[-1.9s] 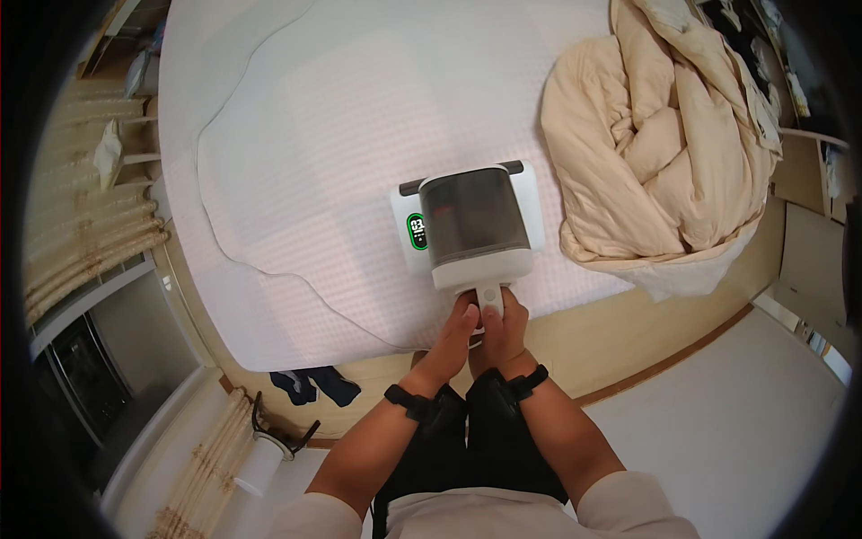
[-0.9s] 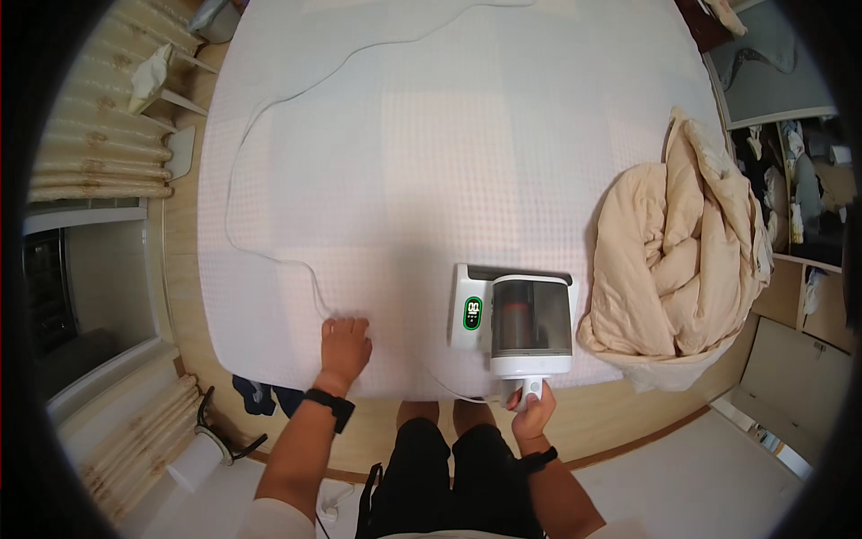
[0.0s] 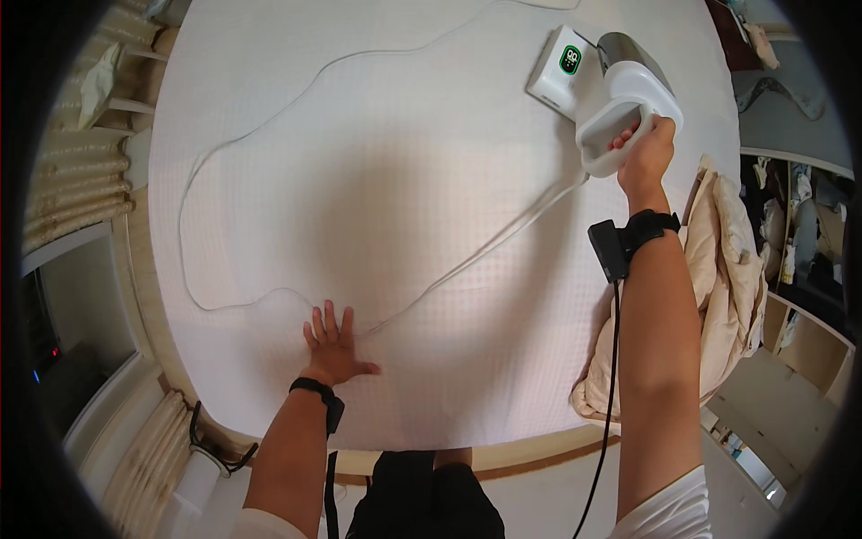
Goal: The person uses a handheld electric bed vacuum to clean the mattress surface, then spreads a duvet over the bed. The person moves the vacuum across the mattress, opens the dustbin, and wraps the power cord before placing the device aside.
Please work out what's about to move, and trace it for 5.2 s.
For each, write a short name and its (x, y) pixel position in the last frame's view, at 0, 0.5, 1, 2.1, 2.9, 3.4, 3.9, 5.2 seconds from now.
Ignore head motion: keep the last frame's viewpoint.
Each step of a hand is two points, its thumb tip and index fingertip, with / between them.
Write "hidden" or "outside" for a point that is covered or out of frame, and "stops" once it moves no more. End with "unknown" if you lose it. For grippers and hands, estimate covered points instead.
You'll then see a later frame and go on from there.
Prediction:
white handheld bed vacuum: (613, 94) (556, 295) (528, 441) (649, 538) (738, 446) (796, 369) (823, 293) (783, 115)
white vacuum power cord: (205, 309) (205, 309) (208, 236) outside (752, 423) (762, 370) (807, 309) hidden
left hand: (381, 374)/(339, 311) (383, 367)/(344, 301) (386, 476)/(378, 467) outside (771, 422)/(772, 418) (789, 368)/(790, 364) (829, 311)/(832, 304) (790, 121)/(785, 120)
right hand: (655, 117)/(632, 125) (577, 364)/(557, 356) (542, 458)/(542, 462) outside (736, 454)/(735, 454) (792, 381)/(789, 382) (822, 303)/(820, 306) unknown

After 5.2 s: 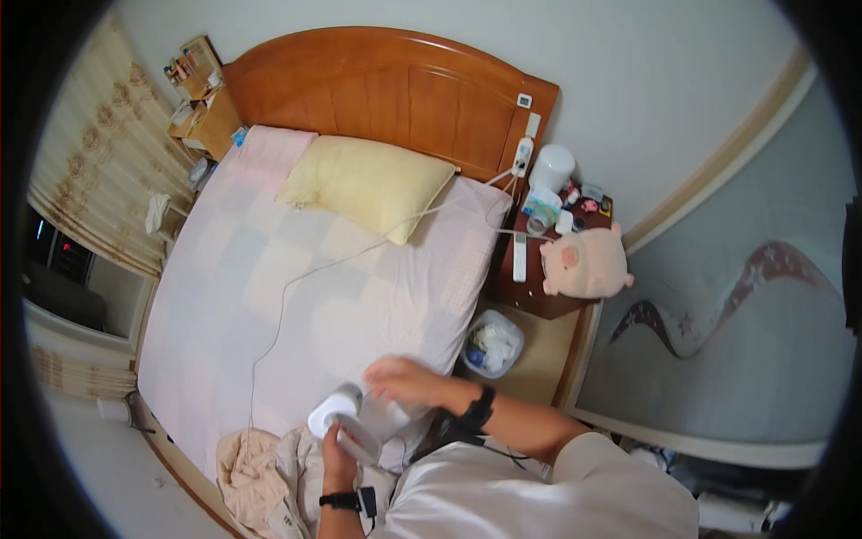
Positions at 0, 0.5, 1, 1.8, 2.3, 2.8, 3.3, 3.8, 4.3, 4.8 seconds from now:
white handheld bed vacuum: (353, 418) (351, 364) (369, 346) (362, 338) (246, 397) (239, 505) (280, 508) (260, 481) (273, 463) (279, 490)
white vacuum power cord: (284, 290) (332, 243) (354, 234) (274, 252) (229, 322) (320, 508) (290, 481) (283, 485) (291, 458) (297, 452)
left hand: (334, 423)/(342, 422) (345, 385)/(345, 384) (372, 374)/(371, 376) (360, 358)/(362, 362) (246, 419)/(250, 419) (228, 498)/(243, 475) (287, 519)/(281, 483) (299, 504)/(268, 460) (300, 497)/(277, 455) (315, 530)/(313, 517)
right hand: (370, 378)/(367, 382) (527, 155)/(541, 161) (528, 161)/(534, 164) (415, 279)/(419, 277) (382, 430)/(361, 407) (335, 493)/(328, 494) (261, 487)/(258, 474) (300, 473)/(283, 453) (333, 455)/(326, 447) (245, 414)/(243, 412)

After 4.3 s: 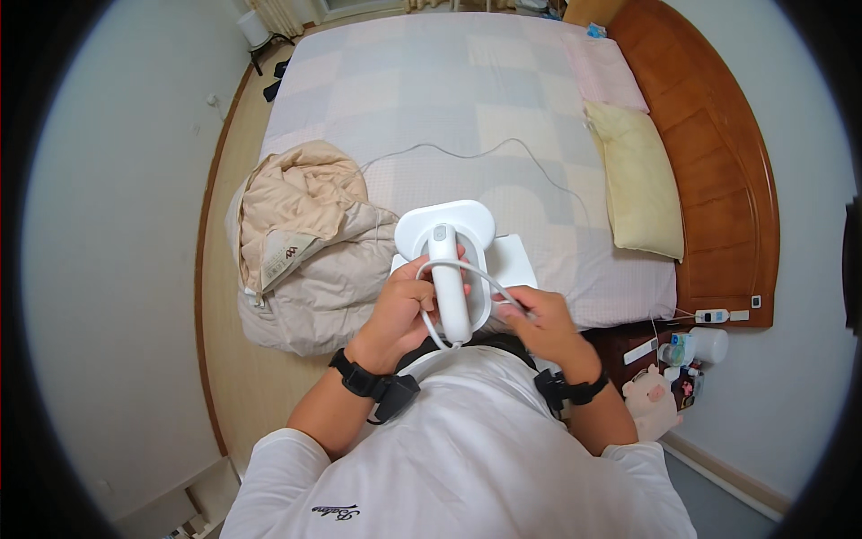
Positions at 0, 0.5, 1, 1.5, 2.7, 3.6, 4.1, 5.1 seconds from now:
white handheld bed vacuum: (453, 253) (481, 301) (427, 302) (457, 320) (420, 319) (459, 346) (419, 304) (449, 318)
white vacuum power cord: (458, 265) (447, 261) (497, 280) (460, 314) (353, 300) (453, 322) (380, 310) (437, 314)
left hand: (432, 305)/(461, 253) (466, 373)/(461, 352) (373, 314)/(370, 316) (466, 364)/(467, 333) (381, 333)/(364, 339) (460, 390)/(430, 387) (382, 302)/(378, 335) (439, 388)/(406, 385)
right hand: (500, 314)/(497, 299) (488, 195)/(481, 188) (517, 294)/(510, 293) (504, 334)/(498, 318) (496, 333)/(501, 338) (462, 265)/(459, 259) (492, 337)/(493, 342) (494, 257)/(494, 254)

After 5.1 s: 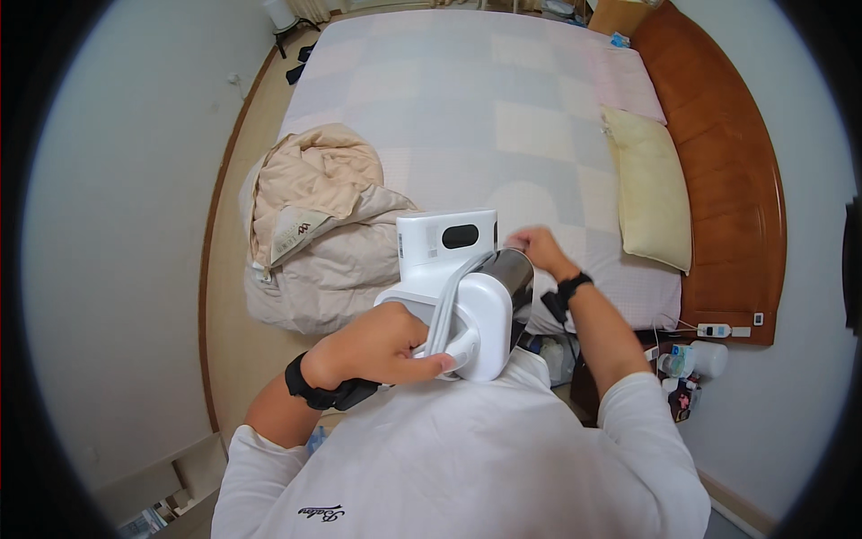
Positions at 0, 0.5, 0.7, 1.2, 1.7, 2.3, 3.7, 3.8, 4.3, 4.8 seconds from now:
white handheld bed vacuum: (461, 294) (424, 270) (423, 271) (483, 333) (378, 382) (300, 418) (210, 414) (211, 414) (239, 431) (274, 452)
white vacuum power cord: (444, 299) (391, 279) (416, 282) (487, 380) (354, 396) (261, 452) (173, 443) (174, 443) (202, 447) (236, 466)
left hand: (445, 363)/(411, 359) (390, 245)/(388, 285) (415, 256)/(407, 294) (493, 414)/(462, 396) (347, 478)/(344, 472) (254, 442)/(277, 455) (192, 431)/(194, 421) (195, 432)/(196, 422) (226, 446)/(222, 431) (252, 458)/(261, 454)
right hand: (506, 247)/(505, 244) (505, 333)/(511, 324) (508, 336)/(503, 330) (432, 349)/(413, 329) (416, 315)/(413, 313) (351, 458)/(341, 451) (191, 425)/(186, 430) (192, 427)/(187, 432) (218, 441)/(222, 432) (258, 460)/(260, 460)

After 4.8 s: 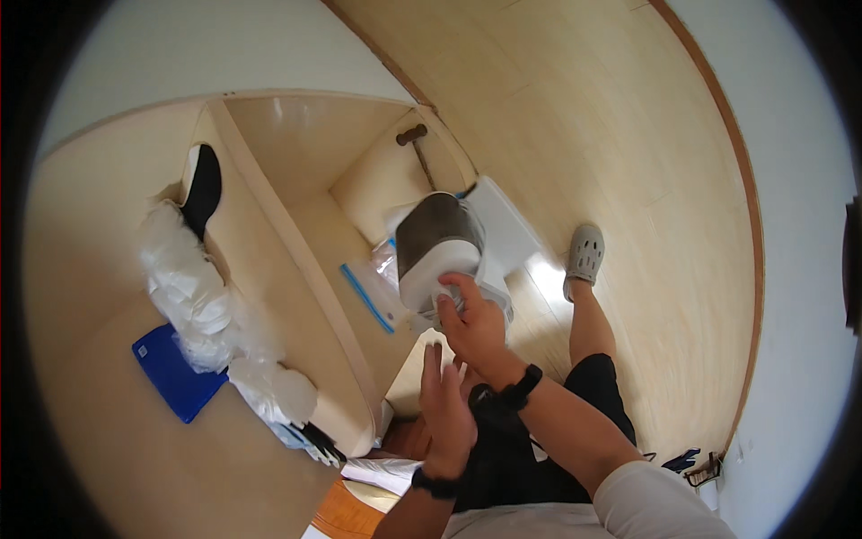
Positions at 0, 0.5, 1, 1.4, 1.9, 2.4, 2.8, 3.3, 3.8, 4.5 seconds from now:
white handheld bed vacuum: (455, 253) (358, 201) (358, 194) (366, 202) stops
white vacuum power cord: (458, 299) (362, 216) (361, 217) (386, 240) hidden hidden hidden hidden hidden hidden
beige duvet: (591, 447) (591, 447) (591, 447) (591, 447) (591, 447) (591, 447) (591, 447) (546, 477) (570, 517) (590, 499)
left hand: (442, 367)/(444, 346) (452, 445)/(444, 428) (447, 438)/(445, 423) (470, 453)/(468, 435) (781, 462)/(787, 458) unknown
right hand: (443, 299)/(446, 283) (354, 238)/(350, 227) (348, 243)/(360, 220) (486, 334)/(504, 306) (769, 449)/(766, 438) (646, 510)/(636, 507) (558, 501)/(540, 493) outside outside (608, 514)/(621, 494)

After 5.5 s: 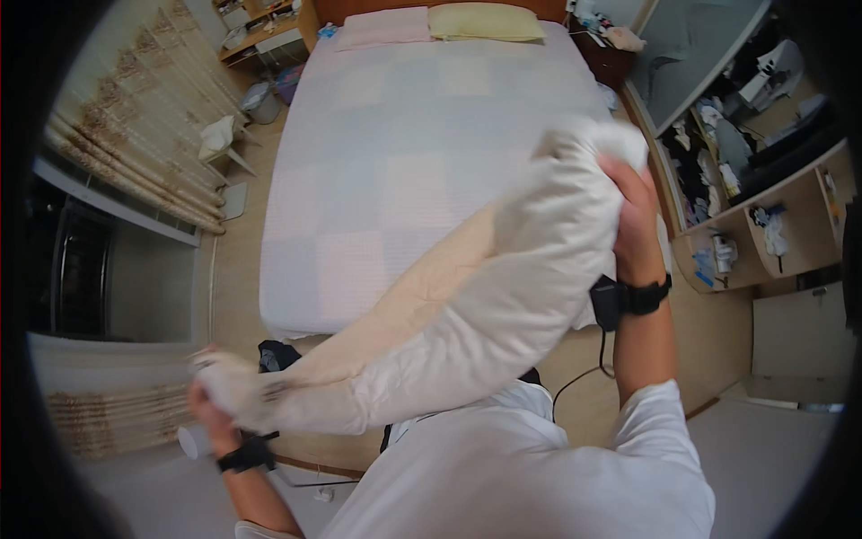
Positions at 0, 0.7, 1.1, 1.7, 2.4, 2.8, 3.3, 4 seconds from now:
beige duvet: (471, 317) (442, 255) (451, 251) (393, 185) (399, 152) (418, 175) (424, 185) (456, 204)
left hand: (197, 380)/(210, 351) (181, 318)/(161, 302) (131, 350)/(111, 341) (150, 372)/(139, 361) (365, 244)/(398, 219) (248, 241)/(262, 224) (312, 240)/(319, 229) (367, 345)/(367, 349)
right hand: (608, 161)/(592, 149) (573, 296)/(568, 308) (575, 273)/(558, 271) unknown

